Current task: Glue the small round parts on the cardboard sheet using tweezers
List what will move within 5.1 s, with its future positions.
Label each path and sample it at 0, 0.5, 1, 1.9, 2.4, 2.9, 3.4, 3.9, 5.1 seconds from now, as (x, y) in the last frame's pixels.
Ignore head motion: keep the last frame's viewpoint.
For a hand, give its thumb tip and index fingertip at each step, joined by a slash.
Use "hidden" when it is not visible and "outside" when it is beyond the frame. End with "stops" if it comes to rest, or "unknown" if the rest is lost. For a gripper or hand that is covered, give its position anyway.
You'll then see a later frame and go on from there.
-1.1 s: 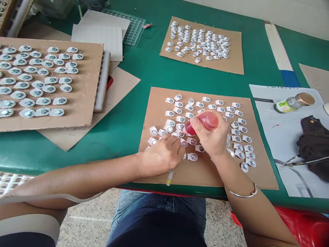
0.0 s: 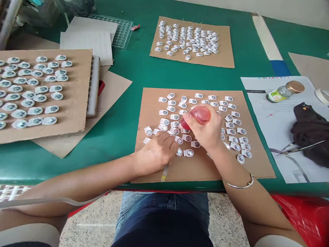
red glue squeeze bottle: (196, 117) (196, 119) (228, 118) (204, 138) (203, 138) (202, 139) (203, 139) (202, 139) (300, 108)
metal tweezers with yellow end: (168, 166) (167, 165) (160, 145) (159, 143) (159, 143) (159, 142) (159, 139) (158, 139) (135, 109)
left hand: (173, 146)/(171, 150) (171, 146)/(171, 150) (168, 140)/(171, 143) (167, 140)/(170, 143) (167, 140)/(171, 143) (167, 140)/(172, 142) (167, 138)/(171, 140) (168, 138)/(171, 141) (163, 111)/(161, 109)
right hand: (184, 115)/(193, 113) (182, 118)/(194, 114) (208, 118)/(220, 107) (194, 135)/(202, 130) (193, 136)/(201, 130) (192, 136)/(198, 132) (193, 137)/(199, 132) (191, 137)/(196, 132) (325, 97)/(289, 101)

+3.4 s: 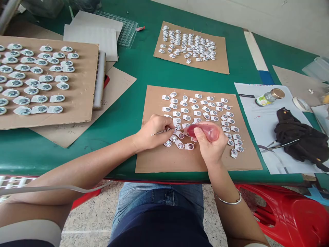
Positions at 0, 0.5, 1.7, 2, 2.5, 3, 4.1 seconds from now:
red glue squeeze bottle: (204, 131) (203, 131) (281, 105) (263, 83) (235, 103) (234, 105) (206, 113)
metal tweezers with yellow end: (163, 132) (163, 131) (146, 100) (174, 109) (175, 132) (177, 132) (188, 159)
left hand: (171, 131)/(174, 133) (172, 131)/(174, 134) (171, 104)/(169, 102) (190, 111)/(190, 112) (185, 129)/(190, 130) (184, 130)/(188, 132) (190, 139)/(187, 144)
right hand: (195, 129)/(200, 126) (194, 129)/(198, 126) (298, 96)/(274, 99) (262, 77)/(252, 81) (234, 94)/(228, 98) (231, 97)/(228, 100) (194, 113)/(199, 110)

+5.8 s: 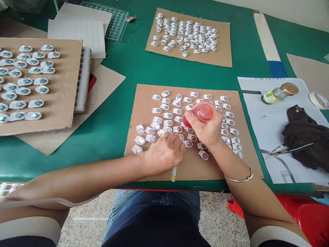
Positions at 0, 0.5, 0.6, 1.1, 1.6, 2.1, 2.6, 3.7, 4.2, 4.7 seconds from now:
red glue squeeze bottle: (198, 115) (199, 116) (199, 116) (202, 117) (226, 121) (211, 134) (208, 133) (207, 135) stops
metal tweezers with yellow end: (175, 168) (172, 161) (171, 160) (165, 148) (164, 144) (163, 145) (163, 145) (162, 141) (162, 141) (162, 137)
left hand: (179, 145)/(177, 151) (175, 144)/(175, 148) (175, 144)/(175, 148) (175, 140)/(176, 144) (172, 138)/(174, 142) (173, 138)/(173, 142) (173, 138)/(173, 142) (173, 138)/(174, 142) (171, 138)/(174, 141) (171, 136)/(175, 139)
right hand: (185, 113)/(193, 113) (184, 116)/(194, 113) (184, 117)/(193, 113) (188, 117)/(197, 114) (214, 118)/(218, 108) (202, 130)/(208, 128) (198, 130)/(205, 126) (197, 133)/(202, 130) stops

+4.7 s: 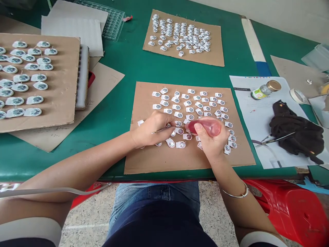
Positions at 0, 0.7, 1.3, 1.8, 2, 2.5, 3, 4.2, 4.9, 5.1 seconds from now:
red glue squeeze bottle: (205, 127) (202, 127) (205, 127) (248, 73) (218, 84) (201, 96) (202, 98) (183, 106) stops
metal tweezers with yellow end: (163, 130) (163, 128) (163, 128) (158, 103) (150, 117) (149, 125) (152, 126) (164, 152) stops
left hand: (172, 128)/(176, 131) (172, 127)/(175, 129) (172, 127)/(175, 130) (170, 109)/(170, 111) (162, 115)/(164, 117) (158, 122)/(162, 123) (163, 123)/(165, 125) (167, 132)/(165, 137) stops
right hand: (196, 124)/(200, 122) (193, 126)/(198, 122) (196, 126)/(201, 121) (257, 60)/(240, 69) (220, 71)/(215, 78) (200, 88)/(199, 92) (198, 91)/(197, 93) (170, 106)/(179, 103) (171, 104)/(180, 102) (172, 104)/(181, 102)

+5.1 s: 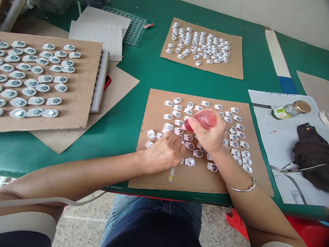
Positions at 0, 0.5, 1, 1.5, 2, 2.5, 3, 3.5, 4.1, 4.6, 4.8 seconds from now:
red glue squeeze bottle: (201, 121) (202, 120) (203, 121) (206, 121) (219, 130) (212, 130) (210, 131) (209, 134) (209, 134) stops
metal tweezers with yellow end: (173, 168) (173, 166) (172, 165) (166, 151) (165, 146) (165, 146) (164, 146) (164, 144) (164, 144) (164, 135) (163, 133)
left hand: (179, 145)/(176, 151) (178, 144)/(175, 151) (177, 145)/(174, 151) (176, 141)/(175, 145) (173, 140)/(174, 144) (173, 140)/(174, 144) (173, 140)/(174, 144) (172, 139)/(174, 143) (174, 139)/(175, 144) (173, 135)/(176, 137) (173, 134)/(176, 137)
right hand: (188, 119)/(198, 117) (190, 119)/(200, 116) (190, 120)/(201, 118) (193, 120)/(203, 117) (209, 126)/(213, 120) (203, 127)/(206, 125) (200, 128)/(205, 126) (198, 131)/(204, 128) (199, 131)/(203, 129) stops

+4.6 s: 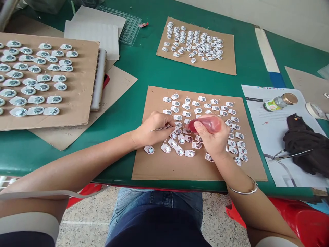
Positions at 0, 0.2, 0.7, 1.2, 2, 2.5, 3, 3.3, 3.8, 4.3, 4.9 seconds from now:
red glue squeeze bottle: (205, 125) (204, 125) (203, 126) (204, 126) (224, 104) (210, 110) (211, 109) (195, 111) (186, 113) stops
metal tweezers with yellow end: (163, 128) (163, 127) (163, 127) (163, 128) (151, 126) (152, 129) (154, 132) (159, 145) (160, 154) stops
left hand: (172, 128)/(176, 130) (172, 128)/(175, 130) (172, 128)/(176, 130) (172, 128)/(176, 130) (160, 125)/(163, 126) (162, 127)/(164, 129) (162, 128)/(163, 133) (163, 134)/(163, 138) stops
right hand: (195, 123)/(199, 121) (194, 124)/(199, 121) (193, 124)/(197, 121) (195, 124)/(199, 121) (230, 92)/(222, 97) (209, 101)/(208, 103) (211, 101)/(208, 102) (187, 106)/(190, 107) (175, 111)/(182, 111) (175, 111)/(182, 111) (175, 109)/(183, 108)

